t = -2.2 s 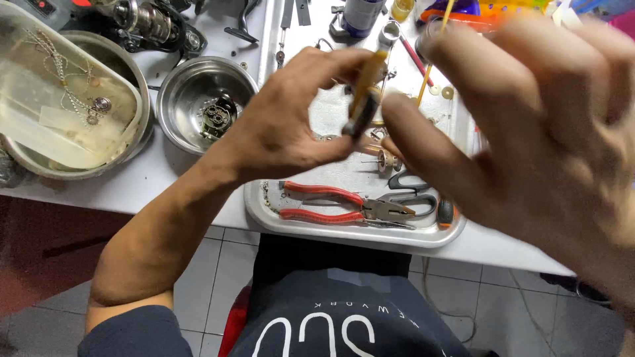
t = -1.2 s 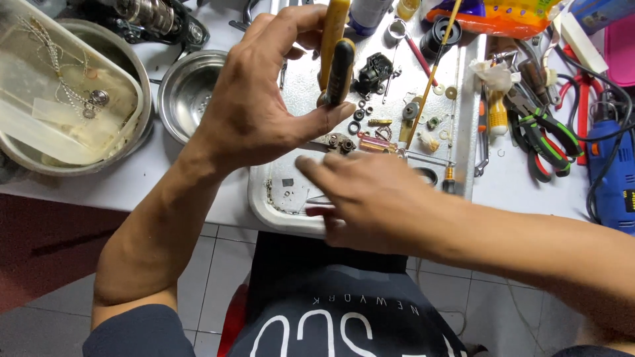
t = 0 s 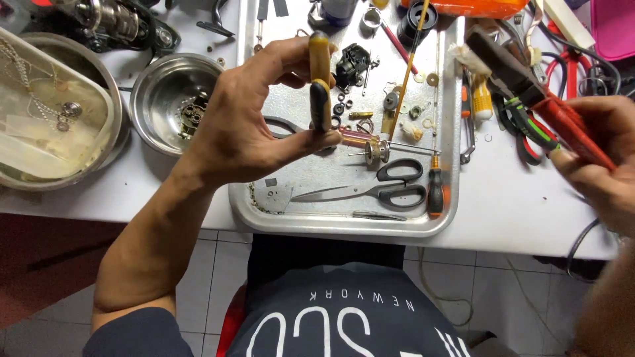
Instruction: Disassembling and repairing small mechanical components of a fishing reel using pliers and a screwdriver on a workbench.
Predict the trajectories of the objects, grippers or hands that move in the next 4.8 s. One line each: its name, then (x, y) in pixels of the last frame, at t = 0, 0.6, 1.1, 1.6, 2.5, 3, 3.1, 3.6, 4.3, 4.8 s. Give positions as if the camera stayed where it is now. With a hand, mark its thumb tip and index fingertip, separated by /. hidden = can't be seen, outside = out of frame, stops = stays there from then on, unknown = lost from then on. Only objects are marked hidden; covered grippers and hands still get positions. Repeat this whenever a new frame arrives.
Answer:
yellow-handled long-nose pliers: (319, 84) (337, 99) (337, 101) (341, 110) (341, 114) (343, 110) (343, 108) (343, 108) (325, 87) (305, 29)
red-handled combination pliers: (544, 101) (462, 111) (447, 116) (460, 83) (477, 84) (592, 88) (591, 65) (604, 72) (505, 39) (430, 90)
left hand: (337, 136)/(325, 47) (346, 142)/(337, 63) (347, 142)/(338, 69) (345, 144)/(340, 69) (346, 149)/(342, 72) (345, 146)/(344, 70) (346, 145)/(342, 70) (347, 147)/(345, 75) (337, 132)/(334, 59) (317, 34)/outside
right hand: (560, 160)/(567, 107) (483, 161)/(478, 121) (464, 160)/(472, 109) (481, 115)/(515, 42) (484, 118)/(517, 48) (542, 110)/(569, 73) (548, 106)/(569, 68) (562, 98)/(543, 108) (486, 75)/(508, 33) (444, 120)/(448, 85)

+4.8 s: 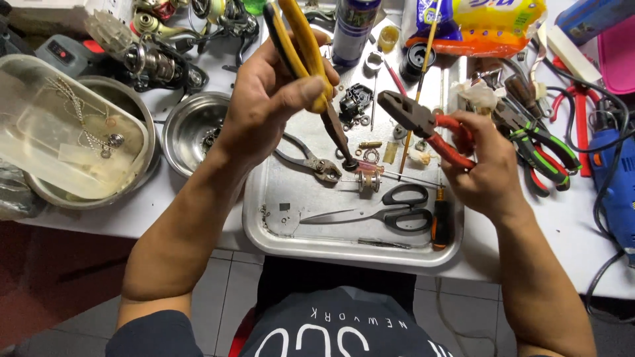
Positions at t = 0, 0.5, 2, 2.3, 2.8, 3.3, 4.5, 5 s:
yellow-handled long-nose pliers: (310, 79) (303, 76) (301, 82) (303, 85) (303, 83) (309, 96) (299, 91) (284, 93)
red-handled combination pliers: (432, 125) (435, 137) (419, 150) (413, 154) (408, 159) (406, 173) (418, 162) (424, 160)
small dark round bearing: (350, 165) (355, 149) (353, 157) (349, 163) (339, 164) (335, 186) (345, 170) (339, 151)
left hand: (318, 86)/(324, 42) (285, 58)/(309, 54) (289, 67)/(306, 61) (297, 71)/(308, 63) (302, 72)/(307, 66) (311, 102)/(327, 64) (298, 81)/(302, 57) (288, 98)/(287, 46)
right hand: (447, 152)/(449, 120) (449, 154)/(433, 124) (478, 143)/(472, 99) (470, 141)/(462, 102) (481, 144)/(459, 118) (479, 152)/(453, 129) (490, 157)/(467, 122) (493, 146)/(472, 117)

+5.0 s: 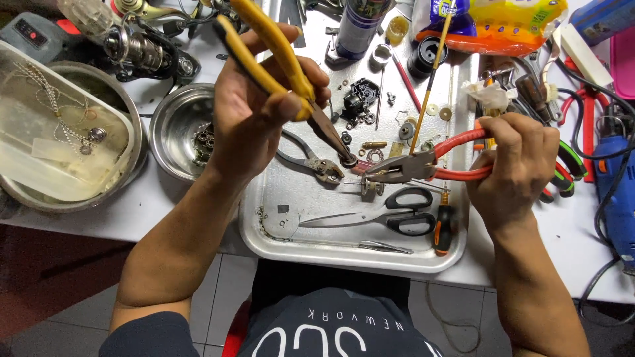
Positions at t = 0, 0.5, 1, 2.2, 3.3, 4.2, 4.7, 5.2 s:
yellow-handled long-nose pliers: (290, 94) (290, 123) (307, 163) (317, 188) (325, 177) (337, 179) (349, 184) (360, 169)
red-handled combination pliers: (432, 165) (437, 153) (420, 152) (441, 140) (448, 131) (491, 156) stops
small dark round bearing: (348, 161) (359, 166) hidden hidden (341, 193) (345, 197) hidden hidden
left hand: (295, 103)/(293, 40) (299, 177)/(294, 69) (337, 212)/(324, 117) (343, 223)/(343, 154) (341, 219)/(350, 149) (346, 221)/(363, 157) (353, 228)/(372, 161) (375, 214)/(369, 142)
right hand: (505, 153)/(485, 122) (500, 142)/(496, 102) (470, 134)/(478, 99) (505, 119)/(499, 112) (492, 159)/(506, 127) (498, 204)/(542, 158) (499, 183)/(533, 156) (410, 204)/(429, 174)

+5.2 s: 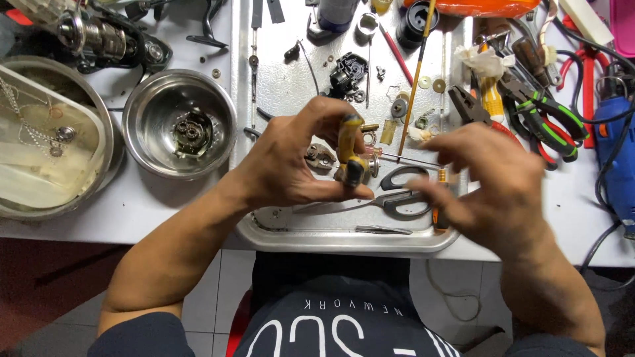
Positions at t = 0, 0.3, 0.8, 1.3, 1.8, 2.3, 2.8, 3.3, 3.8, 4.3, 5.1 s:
yellow-handled long-nose pliers: (350, 151) (338, 137) (315, 104) (316, 100) (324, 115) (348, 154) (339, 159) (331, 143) (309, 109) (313, 111) (326, 119)
red-handled combination pliers: (483, 121) (483, 121) (497, 134) (391, 190) (444, 174) (408, 201) (454, 156) (472, 64) (459, 70) (455, 72) (448, 78)
small dark round bearing: hidden hidden (334, 170) (334, 177) (338, 189) stops
left hand: (370, 198)/(358, 120) (366, 184)/(345, 109) (353, 147)/(311, 87) (354, 133)/(311, 80) (352, 168)/(331, 104) (362, 203)/(358, 131) (355, 203)/(353, 133) (350, 192)/(342, 121) (341, 150)/(318, 89) (345, 157)/(326, 89) (352, 164)/(332, 86)
right hand: (406, 184)/(425, 151) (509, 156)/(555, 132) (518, 179)/(540, 134) (435, 221)/(425, 168) (477, 205)/(488, 151) (447, 225)/(441, 180) (493, 193)/(499, 136) (498, 124)/(518, 58) (482, 130)/(502, 67) (480, 129)/(501, 70) (476, 129)/(492, 71)

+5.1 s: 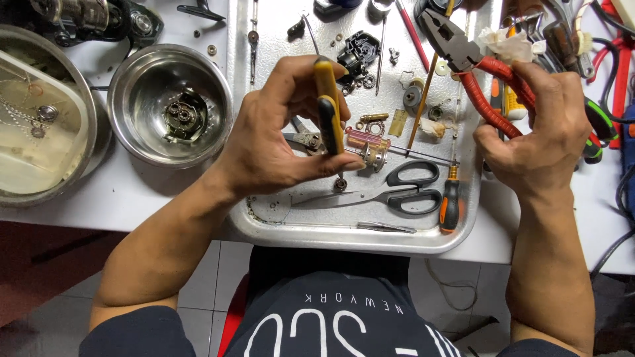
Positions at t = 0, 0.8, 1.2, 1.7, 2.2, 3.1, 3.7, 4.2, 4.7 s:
yellow-handled long-nose pliers: (329, 111) (282, 65) (281, 70) (284, 69) (293, 87) (322, 154) (306, 148) (277, 166) (307, 172)
red-handled combination pliers: (471, 67) (465, 71) (456, 77) (448, 82) (459, 74) (444, 81) stops
black and orange screwdriver: (449, 201) (449, 201) (449, 201) (449, 201) (449, 201) (449, 201) (449, 194) (452, 196) (431, 192)
left hand: (357, 164)/(339, 74) (326, 93)/(268, 4) (323, 105)/(277, 15) (327, 102)/(275, 14) (328, 117)/(282, 21) (305, 171)/(362, 131) (302, 156)/(338, 153) (298, 209)/(271, 116) (323, 211)/(315, 128)
right hand: (494, 124)/(520, 61) (487, 125)/(515, 63) (477, 129)/(507, 68) (474, 130)/(497, 74) (482, 129)/(507, 69) (462, 128)/(491, 72) (436, 218)/(472, 201) (448, 208)/(483, 211) (441, 209)/(439, 178)

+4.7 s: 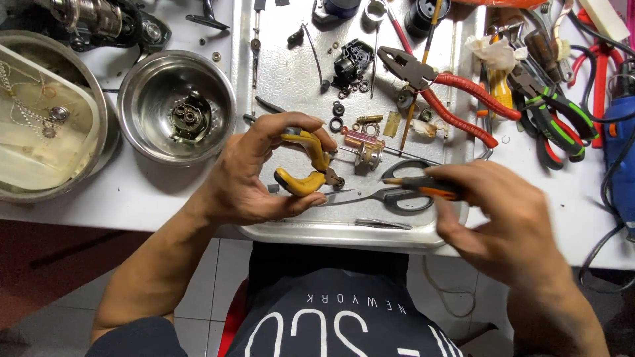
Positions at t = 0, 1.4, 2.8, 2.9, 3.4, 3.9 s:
yellow-handled long-nose pliers: (308, 164) (312, 163) (312, 172) (314, 172) (317, 173) (319, 171)
black and orange screwdriver: (425, 185) (360, 180) (354, 186) (355, 186) (350, 187) (363, 175)
left hand: (323, 201)/(316, 121) (332, 197)/(326, 126) (333, 207)/(326, 135) (333, 206)/(325, 136) (335, 206)/(331, 136) (337, 204)/(333, 135)
right hand: (435, 201)/(431, 172) (358, 184)/(360, 174) (360, 192)/(358, 180) (361, 192)/(357, 180) (363, 193)/(359, 186) (370, 172)/(369, 165)

